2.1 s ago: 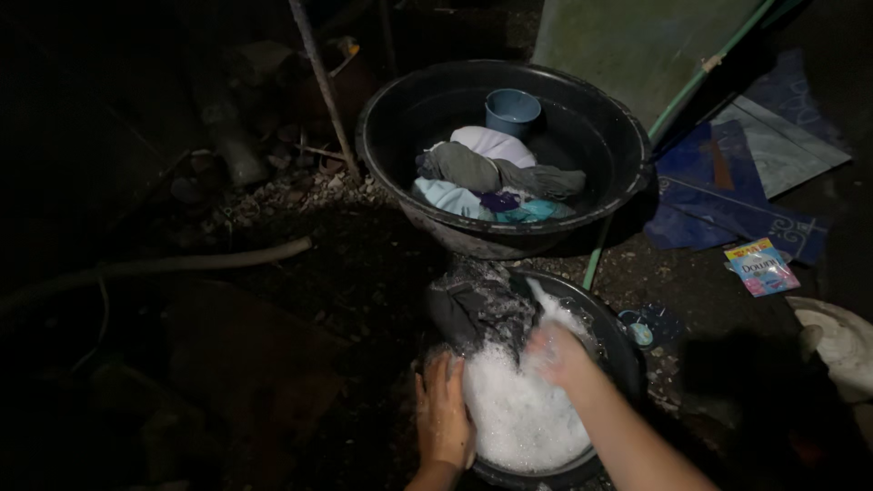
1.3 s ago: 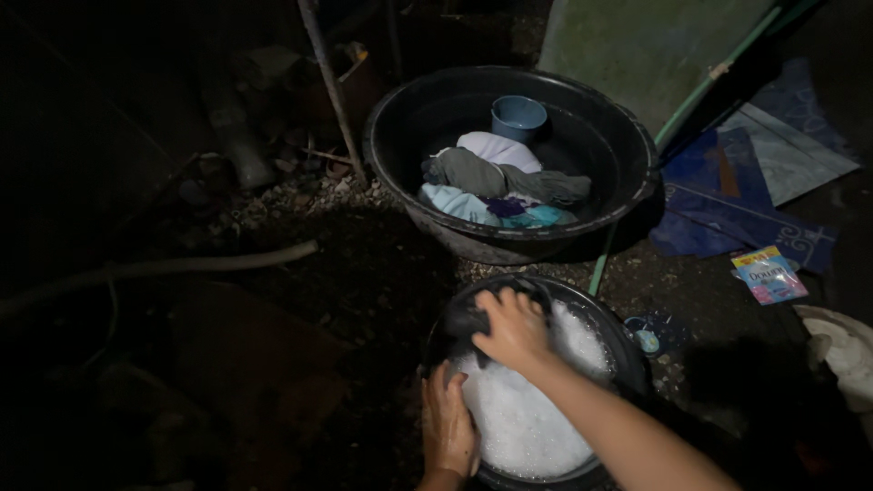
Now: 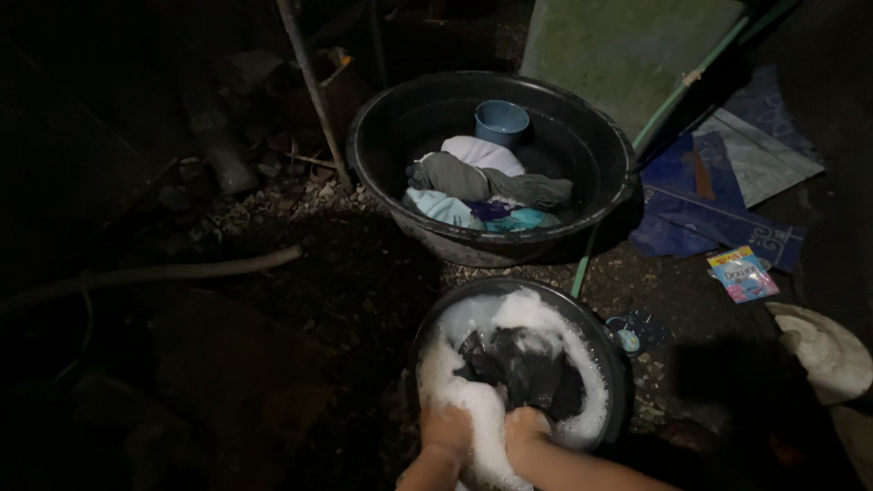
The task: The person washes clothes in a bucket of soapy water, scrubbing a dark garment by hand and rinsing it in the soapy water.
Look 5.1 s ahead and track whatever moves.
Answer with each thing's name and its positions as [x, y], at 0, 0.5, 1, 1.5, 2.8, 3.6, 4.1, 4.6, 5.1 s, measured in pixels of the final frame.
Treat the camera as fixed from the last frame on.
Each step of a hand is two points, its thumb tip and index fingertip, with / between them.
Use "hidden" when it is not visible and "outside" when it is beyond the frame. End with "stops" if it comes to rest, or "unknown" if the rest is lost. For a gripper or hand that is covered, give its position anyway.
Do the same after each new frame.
dark wet garment: [521, 371] [527, 369] [520, 387] [514, 388] [524, 345] [512, 356] [515, 356] [509, 363] [513, 341]
left hand: [465, 438]/[461, 416] [494, 378]/[440, 369] [452, 380]/[449, 376] [490, 397]/[492, 336] [542, 250]/[549, 248] [499, 286]/[544, 297] [464, 291]/[482, 294] [491, 414]/[481, 393] [532, 293]/[544, 265]
right hand: [502, 453]/[507, 423] [515, 459]/[521, 433] [516, 338]/[512, 328] [523, 375]/[520, 369] [534, 364]/[541, 332] [457, 403]/[482, 366] [565, 286]/[583, 282] [542, 388]/[539, 367] [514, 434]/[539, 351]

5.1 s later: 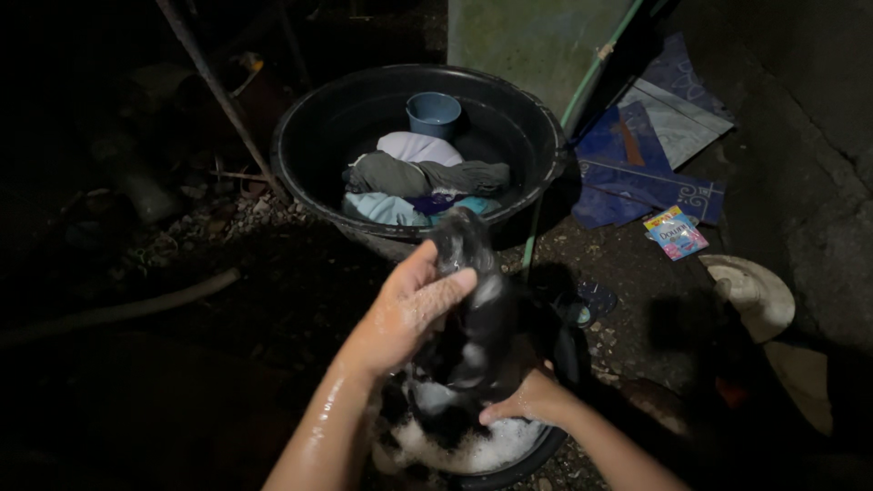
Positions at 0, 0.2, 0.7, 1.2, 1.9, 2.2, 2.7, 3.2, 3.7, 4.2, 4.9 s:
dark wet garment: [467, 327] [457, 334] [470, 360] [471, 354] [450, 351] [446, 352] [460, 355] [460, 353] [443, 350] [456, 356] [425, 297]
left hand: [463, 278]/[474, 249] [409, 259]/[421, 228] [435, 269]/[482, 278] [434, 301]/[446, 313] [438, 420]/[433, 375] [440, 416]/[431, 374] [437, 420]/[433, 384] [433, 409]/[427, 381] [472, 385]/[418, 358] [416, 317]/[427, 323] [388, 254]/[405, 237]
right hand: [486, 417]/[502, 332] [526, 354]/[536, 339] [436, 324]/[459, 292] [474, 258]/[483, 258] [477, 344]/[491, 323] [443, 410]/[447, 390] [516, 356]/[508, 347] [495, 379]/[490, 376] [478, 400]/[473, 398] [492, 339]/[493, 325] [482, 433]/[469, 416]

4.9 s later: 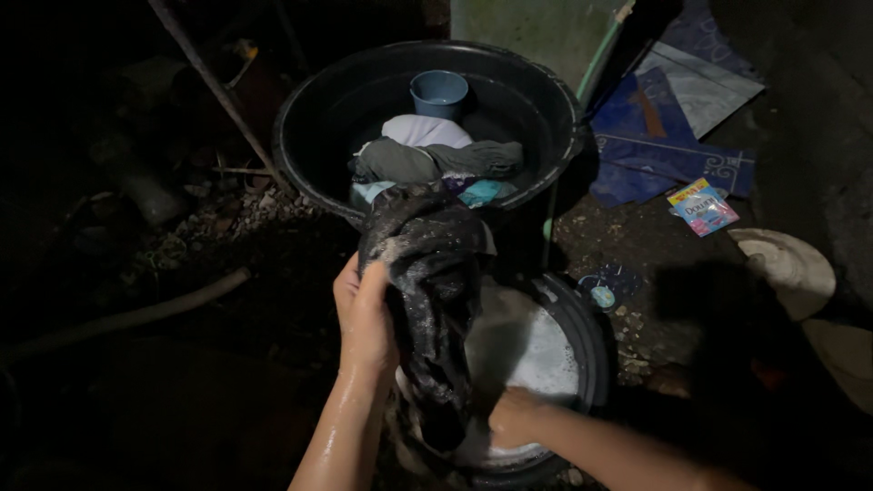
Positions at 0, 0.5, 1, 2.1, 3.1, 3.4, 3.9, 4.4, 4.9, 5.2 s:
dark wet garment: [430, 300] [466, 350] [460, 348] [472, 298] [467, 344] [476, 340] [464, 339] [468, 340] [465, 338] [464, 331]
white soap bar: hidden hidden [541, 318] [592, 265] [531, 406] [535, 402] [515, 371] hidden hidden hidden
left hand: [389, 257]/[406, 236] [459, 320]/[430, 309] [418, 286]/[427, 260] [388, 281]/[439, 277] [415, 369]/[441, 380] [424, 370]/[447, 382] [423, 369]/[440, 383] [429, 357]/[438, 371] [476, 326]/[500, 336] [459, 322]/[501, 332]
right hand: [495, 429]/[482, 412] [502, 385]/[501, 357] [548, 313]/[527, 300] [572, 249]/[583, 208] [502, 386]/[506, 393] [502, 389]/[518, 390] [507, 357]/[500, 370] [504, 354]/[496, 360] [487, 292]/[484, 269] [480, 312]/[477, 287]

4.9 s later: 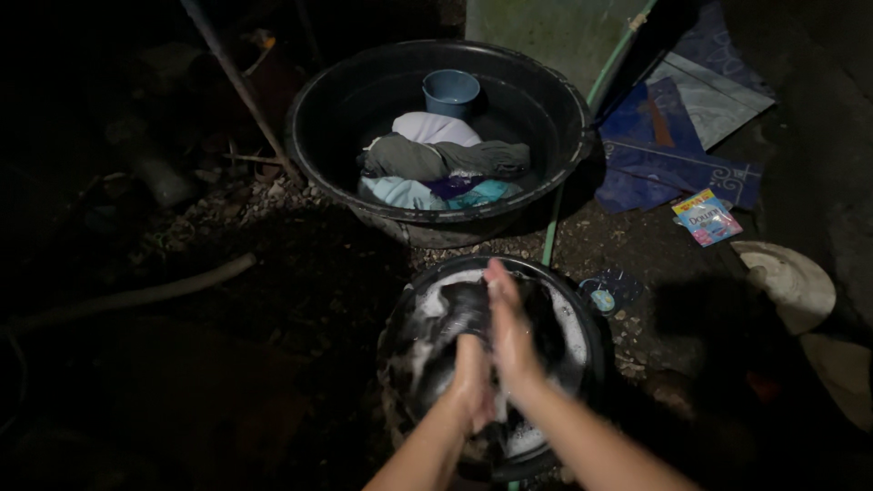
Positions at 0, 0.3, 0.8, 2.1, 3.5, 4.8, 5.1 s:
dark wet garment: [471, 334] [470, 328] [474, 324] [479, 374] [488, 345] [506, 282] [490, 352]
white soap bar: hidden hidden hidden [551, 262] hidden [569, 223] [516, 263]
left hand: [481, 323]/[503, 335] [463, 319]/[504, 331] [471, 321]/[499, 323] [506, 259]/[406, 221] [486, 322]/[469, 301] [512, 340]/[485, 312] [493, 314]/[482, 299]
right hand: [494, 290]/[491, 267] [488, 309]/[484, 285] [497, 313]/[489, 290] [532, 268]/[540, 227] [502, 276]/[500, 263] [559, 223]/[561, 174] [513, 255]/[518, 230]

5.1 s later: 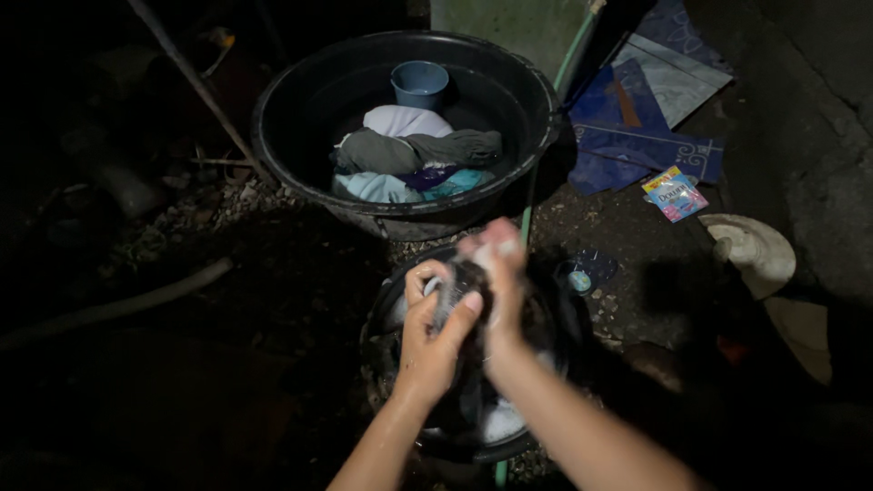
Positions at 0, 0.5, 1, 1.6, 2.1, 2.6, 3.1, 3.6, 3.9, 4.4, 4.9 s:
dark wet garment: [471, 341] [462, 350] [472, 337] [438, 319] [487, 310] [459, 347] [455, 352] [458, 347] [466, 335] [463, 336] [480, 339]
white soap bar: [494, 252] hidden hidden [535, 274] [523, 275] [514, 276] [520, 324] [526, 329] [519, 316] hidden hidden
left hand: [471, 304]/[461, 290] [437, 311]/[418, 309] [434, 278]/[461, 273] [344, 263]/[412, 261] [502, 355]/[449, 276] [535, 391]/[489, 364] [409, 345]/[406, 347] [407, 321]/[387, 322] [473, 346]/[446, 342] [449, 296]/[451, 299] [471, 298]/[477, 289]
right hand: [490, 245]/[495, 219] [441, 266]/[432, 278] [490, 278]/[482, 265] [526, 247]/[525, 248] [516, 180]/[501, 195] [516, 235]/[491, 252] [539, 313]/[509, 306] [546, 324]/[531, 315] [542, 306]/[522, 298] [483, 268]/[467, 272] [513, 280]/[494, 267]

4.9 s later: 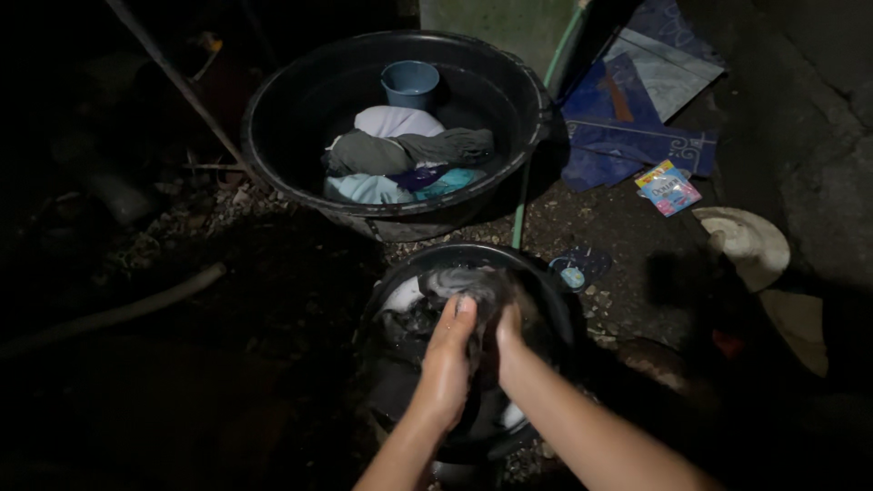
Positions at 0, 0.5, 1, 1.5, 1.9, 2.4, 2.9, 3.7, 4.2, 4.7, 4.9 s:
dark wet garment: [471, 341] [488, 335] [469, 333] [473, 342] [467, 364] [463, 361] [460, 324] [444, 375] [411, 343] [439, 369] [460, 334]
white soap bar: hidden hidden hidden hidden [416, 267] hidden hidden [375, 292] hidden hidden hidden
left hand: [458, 301]/[465, 291] [491, 279]/[449, 273] [437, 244]/[457, 250] [428, 249]/[476, 262] [412, 270]/[442, 260] [436, 260]/[465, 276] [426, 244]/[452, 246] [367, 248]/[392, 238] [359, 225]/[397, 218] [391, 254]/[417, 243] [418, 263]/[452, 267]
right hand: [502, 279]/[484, 267] [493, 239]/[493, 225] [446, 205]/[444, 182] [430, 217]/[421, 210] [395, 267]/[395, 258] [430, 230]/[425, 232] [470, 282]/[456, 267] [358, 277]/[361, 241] [403, 254]/[384, 228] [395, 272]/[379, 243] [436, 216]/[421, 202]

